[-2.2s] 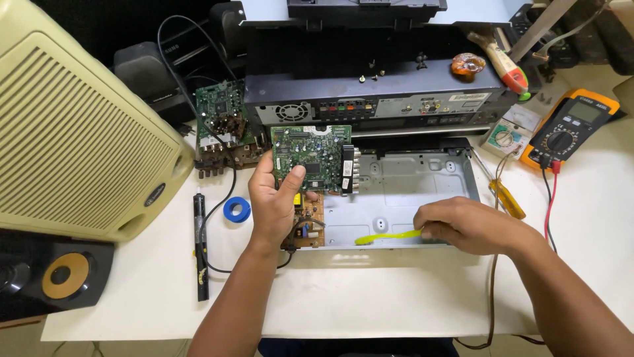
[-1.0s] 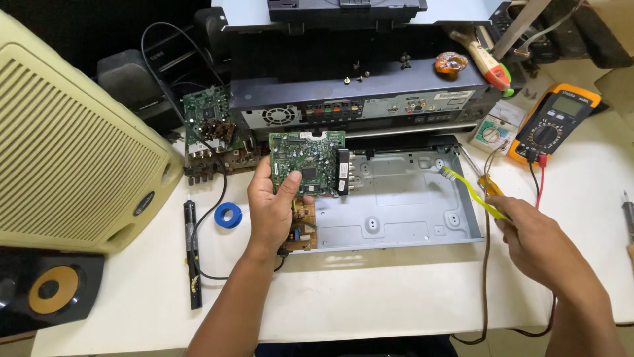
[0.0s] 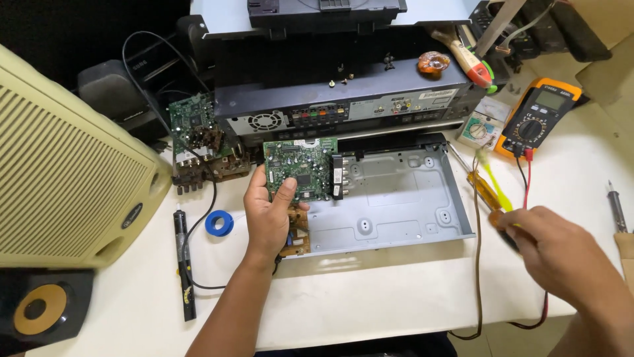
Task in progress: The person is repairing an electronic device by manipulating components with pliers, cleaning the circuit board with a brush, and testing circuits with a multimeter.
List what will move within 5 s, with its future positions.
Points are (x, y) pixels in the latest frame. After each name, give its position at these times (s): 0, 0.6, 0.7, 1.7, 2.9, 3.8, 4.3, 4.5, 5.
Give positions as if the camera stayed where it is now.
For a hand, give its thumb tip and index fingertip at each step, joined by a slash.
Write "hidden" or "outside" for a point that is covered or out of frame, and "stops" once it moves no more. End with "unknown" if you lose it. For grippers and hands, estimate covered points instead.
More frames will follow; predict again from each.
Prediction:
green circuit board with black connector block: (302, 170) (298, 168) (296, 167) (288, 165) (271, 160) (270, 160) (274, 161) (283, 163) (282, 162)
yellow toothbrush: (496, 185) (469, 228) stops
paintbrush with red-tipped wooden handle: (464, 57) (464, 57) (464, 57) (507, 58) (340, 161) (372, 172) (390, 164) (406, 176) (427, 194)
left hand: (291, 178)/(280, 157) (287, 179)/(257, 160) (285, 178)/(261, 157) (277, 176)/(248, 163) (262, 171)/(239, 156) (260, 174)/(236, 160) (263, 176)/(239, 161) (273, 178)/(257, 159) (272, 172)/(245, 159)
right hand: (514, 234)/(497, 223) (513, 237)/(524, 233) (505, 248)/(515, 239) (527, 80)/(530, 72) (339, 166)/(348, 154) (372, 155)/(376, 144) (389, 152)/(393, 143) (412, 156)/(419, 147) (426, 176)/(426, 172)

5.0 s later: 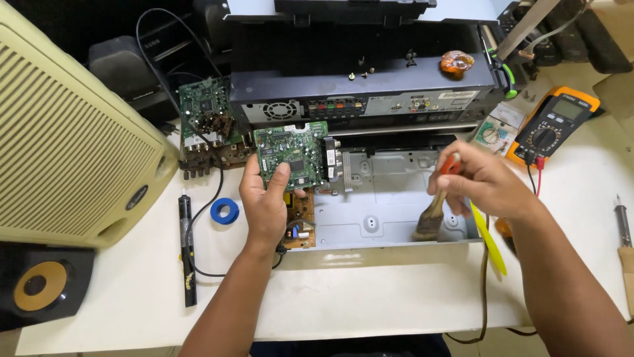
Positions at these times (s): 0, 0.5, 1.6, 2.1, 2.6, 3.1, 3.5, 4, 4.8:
green circuit board with black connector block: (293, 156) (294, 158) (274, 154) (273, 153) (273, 153) (271, 155) (261, 152) (261, 151) (277, 155)
paintbrush with red-tipped wooden handle: (439, 198) (464, 195) (456, 178) (596, 182) (588, 180) (591, 184) (506, 202) (433, 200) (536, 177)
left hand: (284, 165)/(255, 150) (283, 167)/(254, 152) (264, 166)/(250, 148) (263, 166)/(248, 149) (262, 166)/(250, 150) (262, 168)/(251, 152) (252, 166)/(240, 151) (248, 166)/(231, 150) (269, 166)/(254, 150)
right hand: (439, 180)/(439, 176) (466, 178)/(466, 179) (465, 201)/(469, 192) (626, 214)/outside (610, 212)/(633, 206) (615, 217)/outside (512, 222)/(536, 212) (435, 206)/(443, 192) (548, 168)/(569, 171)

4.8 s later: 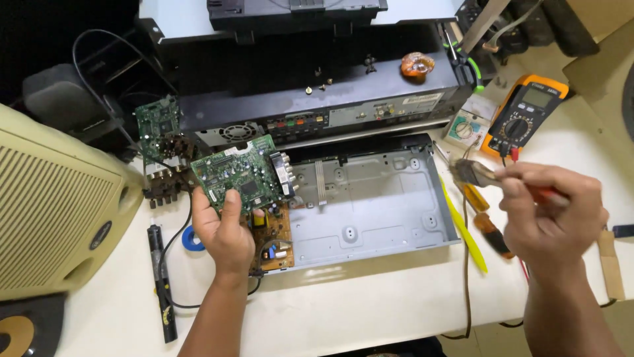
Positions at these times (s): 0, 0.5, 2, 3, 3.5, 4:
green circuit board with black connector block: (241, 178) (253, 182) (315, 183) (322, 180) (325, 184) (328, 178)
paintbrush with red-tipped wooden handle: (505, 183) (408, 228) (437, 215) (442, 220) stops
left hand: (232, 192)/(216, 175) (242, 195)/(233, 187) (304, 195)/(293, 174) (280, 194)/(287, 174) (288, 198)/(297, 171) (288, 197)/(292, 177)
right hand: (515, 177)/(536, 179) (418, 261)/(420, 247) (438, 224)/(439, 209) (365, 192)/(364, 157) (372, 194)/(368, 164) (376, 192)/(368, 163)

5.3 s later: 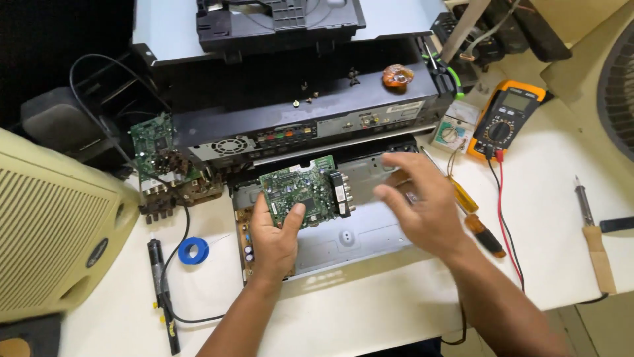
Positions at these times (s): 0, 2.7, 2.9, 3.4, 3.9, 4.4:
green circuit board with black connector block: (302, 193) (308, 194) (304, 197) (309, 200) (310, 204) (324, 212)
red test probe on brown wire: hidden hidden (435, 307) (351, 211) (383, 188) (363, 182)
black test probe on brown wire: hidden hidden (438, 321) (347, 230) (378, 212) hidden
left hand: (300, 205)/(283, 184) (284, 206)/(267, 189) (286, 204)/(260, 170) (299, 215)/(269, 174) (306, 218)/(292, 191) (296, 217)/(319, 211)

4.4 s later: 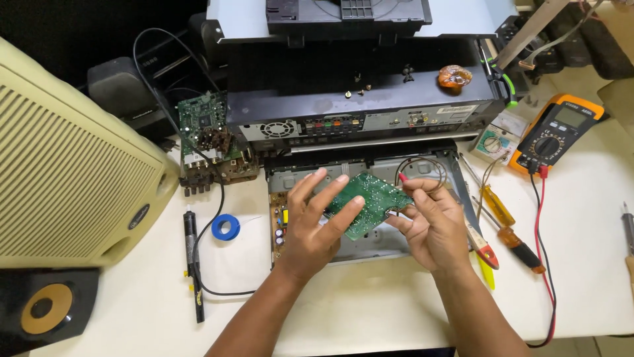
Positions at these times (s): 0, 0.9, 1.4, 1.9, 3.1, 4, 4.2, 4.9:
green circuit board with black connector block: (365, 203) (367, 222) (367, 217) (364, 220) (361, 222) stops
red test probe on brown wire: (404, 179) (401, 170) (423, 188) (373, 212) (368, 214) (366, 215) stops
left hand: (339, 205)/(366, 201) (349, 208)/(346, 159) (360, 211)/(354, 180) (362, 209)/(355, 187) (359, 212)/(352, 193) (356, 213)/(351, 194) stops
right hand: (419, 192)/(412, 183) (395, 204)/(405, 172) (435, 207)/(423, 198) (381, 223)/(383, 220) (378, 223)/(372, 217) (370, 224)/(374, 219) (369, 224)/(374, 220) (365, 227)/(367, 218)

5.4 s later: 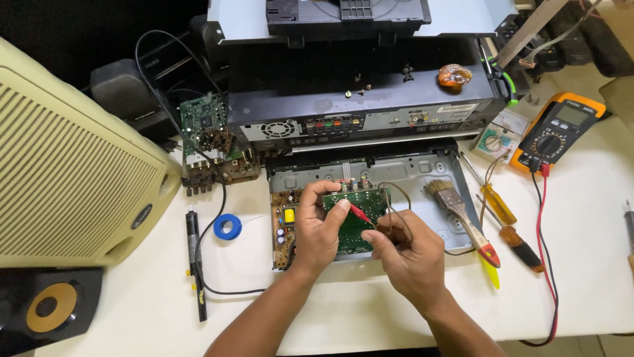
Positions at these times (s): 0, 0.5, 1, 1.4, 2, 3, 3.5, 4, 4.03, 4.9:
black test probe on brown wire: hidden (434, 223) (468, 175) (405, 185) (367, 205) (363, 204) (364, 204) (366, 205) (366, 205) (377, 196)
right hand: (366, 235)/(379, 227) (410, 224)/(415, 220) (487, 181)/(476, 169) (413, 194)/(422, 185) (371, 211)/(371, 216) (369, 211)/(368, 217) (372, 210)/(371, 214) (371, 210)/(370, 213) (372, 209)/(370, 213) (383, 198)/(382, 198)

